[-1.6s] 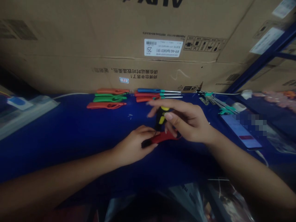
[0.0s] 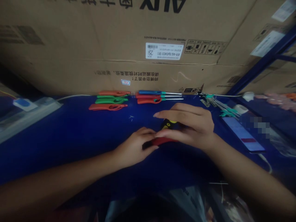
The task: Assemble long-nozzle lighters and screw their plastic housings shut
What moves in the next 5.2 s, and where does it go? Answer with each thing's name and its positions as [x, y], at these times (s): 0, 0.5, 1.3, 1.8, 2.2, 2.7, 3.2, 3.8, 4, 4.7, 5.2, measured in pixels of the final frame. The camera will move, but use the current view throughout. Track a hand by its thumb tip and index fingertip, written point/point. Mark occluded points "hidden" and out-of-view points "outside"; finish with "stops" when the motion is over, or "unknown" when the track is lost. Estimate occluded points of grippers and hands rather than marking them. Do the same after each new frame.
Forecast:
red long-nozzle lighter: [166, 140] [170, 138] [171, 137] [174, 136] [175, 131] [161, 105] stops
black and yellow screwdriver: [168, 125] [161, 125] [161, 119] [174, 110] [198, 94] [195, 101] [190, 105] [191, 102] [188, 103] [196, 109] [196, 109]
red plastic housing half: [108, 107] [108, 107] [108, 107] [108, 107] [108, 107] [108, 107] [108, 107] [113, 106] [112, 107] [176, 150] [183, 137]
left hand: [159, 146]/[163, 141] [159, 146]/[162, 141] [159, 146]/[164, 138] [157, 145]/[161, 138] [151, 135]/[153, 132] [143, 107]/[145, 105] [143, 107]/[144, 104] [119, 109]/[118, 108] [115, 111]/[114, 111] [158, 145]/[156, 146] [167, 140]/[167, 133]
right hand: [159, 133]/[154, 118] [165, 126]/[148, 114] [165, 121]/[150, 109] [163, 117]/[165, 106] [191, 95]/[191, 95] [191, 100]/[189, 100] [190, 110]/[187, 105] [189, 102]/[187, 103] [184, 102]/[182, 103] [162, 128]/[157, 126] [172, 128]/[166, 131]

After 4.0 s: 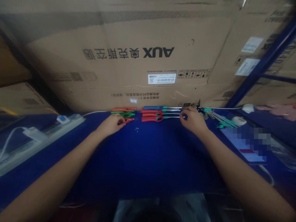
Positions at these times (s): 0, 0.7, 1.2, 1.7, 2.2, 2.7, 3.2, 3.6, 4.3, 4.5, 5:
black and yellow screwdriver: [184, 116] [190, 122] stops
red plastic housing half: [124, 121] [161, 147] [167, 140] [157, 136] [159, 135] [164, 147] [162, 148] [161, 145] [159, 143] stops
left hand: [125, 123]/[124, 124] [158, 152]/[157, 153] [166, 148]/[166, 142] [152, 141]/[154, 133] [152, 142]/[153, 133] [151, 141]/[153, 131] [152, 141]/[155, 137] [151, 145]/[157, 141] [151, 141]/[154, 141] stops
right hand: [181, 115]/[180, 117] [161, 137]/[157, 136] [171, 138]/[165, 141] [165, 144]/[167, 142] [167, 129]/[168, 131] [170, 144]/[173, 146] [168, 144]/[167, 141] [167, 143]/[167, 142] [167, 140]/[167, 142] [168, 141]/[167, 141] [168, 143]/[166, 141]

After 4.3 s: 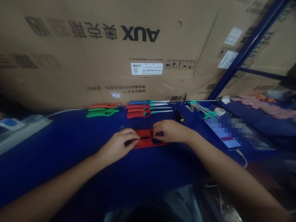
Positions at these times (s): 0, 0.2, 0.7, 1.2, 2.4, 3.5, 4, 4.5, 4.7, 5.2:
red plastic housing half: [147, 144] [148, 144] [147, 144] [147, 146] [142, 147] stops
red plastic housing half: [144, 133] [144, 133] [144, 134] [143, 135] [138, 134] stops
metal lighter nozzle with teal collar and wires: hidden hidden hidden hidden hidden [207, 113] [197, 97] [164, 117] [164, 123] [163, 127]
left hand: [138, 140]/[142, 140] [138, 142]/[143, 140] [138, 141]/[142, 140] [138, 143]/[143, 143] [141, 147]/[148, 137] [136, 144]/[146, 138] [133, 145]/[145, 140] [128, 145]/[138, 140] [132, 148]/[135, 141] [135, 151]/[137, 143]
right hand: [156, 137]/[156, 139] [157, 137]/[155, 138] [157, 140]/[155, 138] [157, 139]/[156, 138] [194, 107]/[194, 104] [202, 111]/[206, 108] [195, 101]/[194, 99] [160, 120]/[162, 121] [160, 126]/[161, 126] [157, 129]/[158, 129]

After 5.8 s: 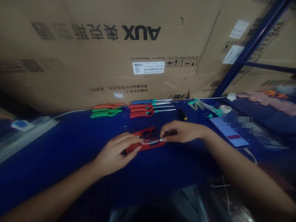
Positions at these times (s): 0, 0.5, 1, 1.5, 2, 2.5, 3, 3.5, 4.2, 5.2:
metal lighter nozzle with teal collar and wires: [166, 139] [168, 133] [167, 135] [167, 137] [168, 141] [168, 140] [167, 134] [165, 130] [167, 136] [168, 138]
left hand: [138, 147]/[143, 142] [143, 136]/[141, 130] [144, 137]/[144, 133] [143, 145]/[148, 142] [143, 143]/[148, 140] [144, 144]/[148, 141] [144, 143]/[148, 140] [144, 143]/[146, 139] [145, 144]/[149, 142] [147, 148]/[151, 141]
right hand: [163, 142]/[162, 142] [166, 136]/[158, 136] [164, 138]/[159, 137] [164, 140]/[163, 139] [166, 141]/[164, 142] [166, 142]/[165, 141] [165, 136]/[164, 137] [164, 130]/[162, 131] [165, 139]/[162, 140] [166, 138]/[164, 144]

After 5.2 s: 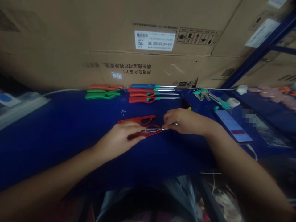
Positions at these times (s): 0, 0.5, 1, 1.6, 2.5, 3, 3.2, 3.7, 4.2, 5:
metal lighter nozzle with teal collar and wires: [168, 127] [163, 128] stops
left hand: [144, 136]/[150, 129] [144, 136]/[150, 130] [140, 133]/[147, 128] [141, 129]/[145, 127] [143, 128]/[143, 125] [143, 130]/[144, 127] [142, 128]/[144, 127] [142, 130]/[144, 131] [143, 128]/[142, 130] [142, 128]/[142, 128]
right hand: [166, 126]/[163, 132] [157, 132]/[154, 131] [156, 134]/[156, 132] [156, 134]/[155, 130] [154, 132]/[151, 125] [147, 133]/[147, 133] [146, 133]/[147, 134] [146, 131]/[145, 132] stops

